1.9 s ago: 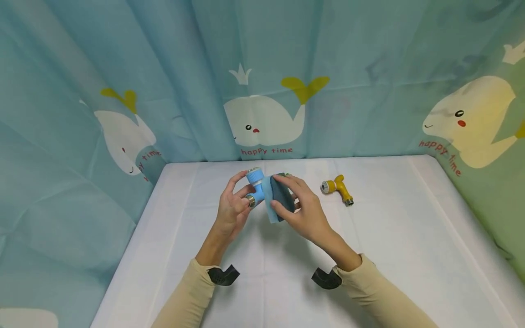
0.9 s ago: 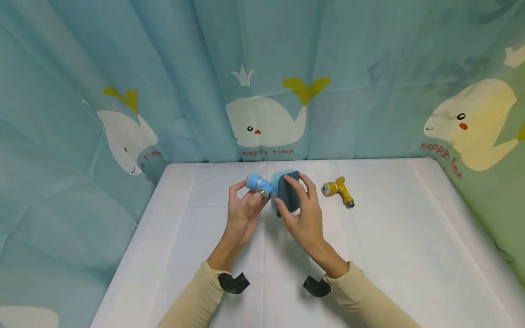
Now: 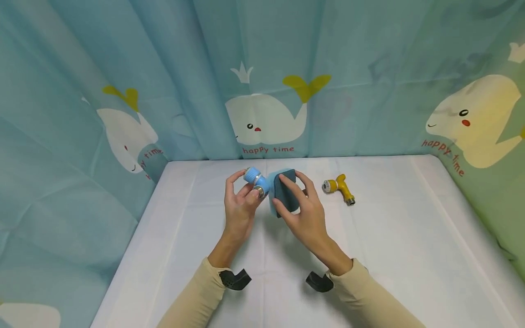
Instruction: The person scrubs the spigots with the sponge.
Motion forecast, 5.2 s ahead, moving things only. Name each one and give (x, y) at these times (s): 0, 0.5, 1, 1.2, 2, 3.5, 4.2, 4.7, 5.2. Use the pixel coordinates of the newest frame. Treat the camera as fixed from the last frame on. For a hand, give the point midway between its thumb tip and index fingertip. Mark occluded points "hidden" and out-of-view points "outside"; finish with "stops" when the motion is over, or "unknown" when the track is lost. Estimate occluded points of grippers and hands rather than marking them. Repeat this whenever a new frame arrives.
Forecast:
light blue spigot: (259, 181) (261, 181) (262, 182) (263, 182) (260, 182) (260, 185) (269, 196) (269, 195) (264, 201)
blue sponge with dark scouring side: (283, 192) (289, 191) (287, 192) (290, 192) (284, 188) (283, 197) (291, 191) (288, 196) (297, 198)
left hand: (252, 182) (252, 183) (261, 184) (260, 186) (252, 183) (258, 184) (271, 194) (270, 193) (260, 189)
right hand: (278, 190) (281, 187) (280, 187) (282, 187) (292, 179) (280, 191) (282, 198) (283, 205) (293, 202)

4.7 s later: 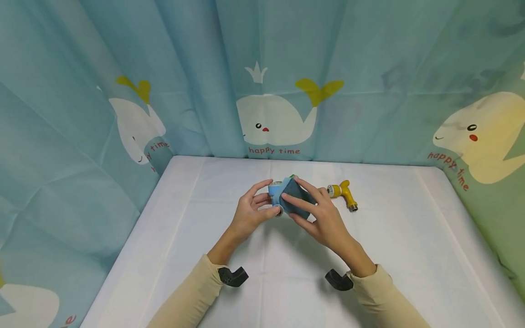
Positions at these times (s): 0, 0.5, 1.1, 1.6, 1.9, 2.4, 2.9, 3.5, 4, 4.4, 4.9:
light blue spigot: (275, 196) (270, 201) (272, 209) (272, 211) (273, 213) (270, 211) (268, 207) (269, 200) (266, 201) (268, 204) (271, 205)
blue sponge with dark scouring side: (294, 198) (303, 201) (304, 205) (307, 210) (306, 213) (306, 212) (301, 208) (304, 207) (309, 208) (307, 210) (303, 210)
left hand: (276, 194) (267, 189) (270, 201) (267, 202) (269, 204) (265, 202) (263, 198) (261, 191) (257, 188) (259, 193) (265, 198)
right hand: (289, 206) (298, 204) (306, 199) (308, 199) (306, 203) (305, 203) (303, 201) (306, 200) (310, 201) (308, 202) (305, 204)

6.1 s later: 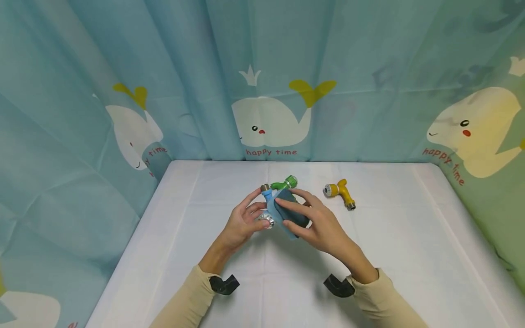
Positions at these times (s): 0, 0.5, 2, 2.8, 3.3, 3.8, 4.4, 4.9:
light blue spigot: (268, 206) (270, 202) (272, 208) (272, 207) (273, 212) (274, 218) (269, 210) (267, 208)
blue sponge with dark scouring side: (288, 212) (289, 208) (291, 209) (290, 213) (292, 191) (290, 197) (293, 205) (291, 209)
left hand: (267, 206) (264, 198) (265, 205) (264, 202) (270, 210) (274, 216) (270, 199) (277, 211)
right hand: (279, 216) (282, 207) (286, 203) (286, 205) (285, 189) (286, 192) (291, 202) (287, 210)

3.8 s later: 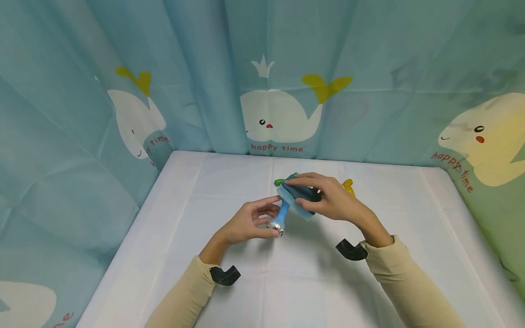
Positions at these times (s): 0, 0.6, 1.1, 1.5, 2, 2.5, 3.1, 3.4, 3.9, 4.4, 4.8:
light blue spigot: (281, 217) (275, 208) (273, 206) (271, 204) (271, 200) (278, 210) (278, 216) (276, 208) (279, 205) (276, 200) (274, 196)
blue sponge with dark scouring side: (298, 196) (302, 205) (299, 209) (298, 207) (297, 207) (302, 204) (295, 201) (297, 200) (306, 201) (295, 209) (296, 214)
left hand: (281, 215) (277, 197) (283, 209) (283, 210) (284, 211) (281, 201) (284, 203) (283, 203) (279, 199) (276, 201) (270, 197)
right hand: (294, 192) (300, 202) (295, 210) (292, 208) (290, 208) (295, 206) (291, 202) (291, 200) (301, 199) (292, 206) (293, 208)

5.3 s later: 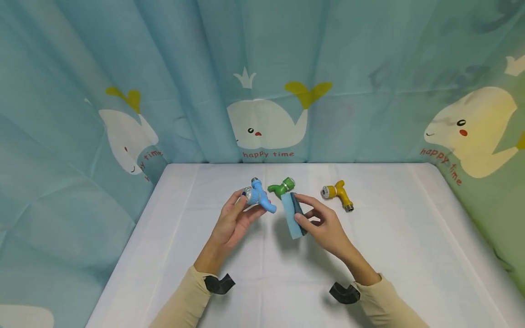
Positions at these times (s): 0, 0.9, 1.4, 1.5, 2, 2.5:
light blue spigot: (258, 196) (249, 192) (245, 188) (245, 188) (245, 189) (240, 190)
blue sponge with dark scouring side: (294, 215) (306, 214) (332, 211) (336, 210) (336, 212) (368, 196)
left hand: (249, 194) (253, 196) (254, 193) (253, 193) (251, 190) (232, 191)
right hand: (295, 208) (315, 202) (339, 203) (341, 202) (341, 204) (366, 190)

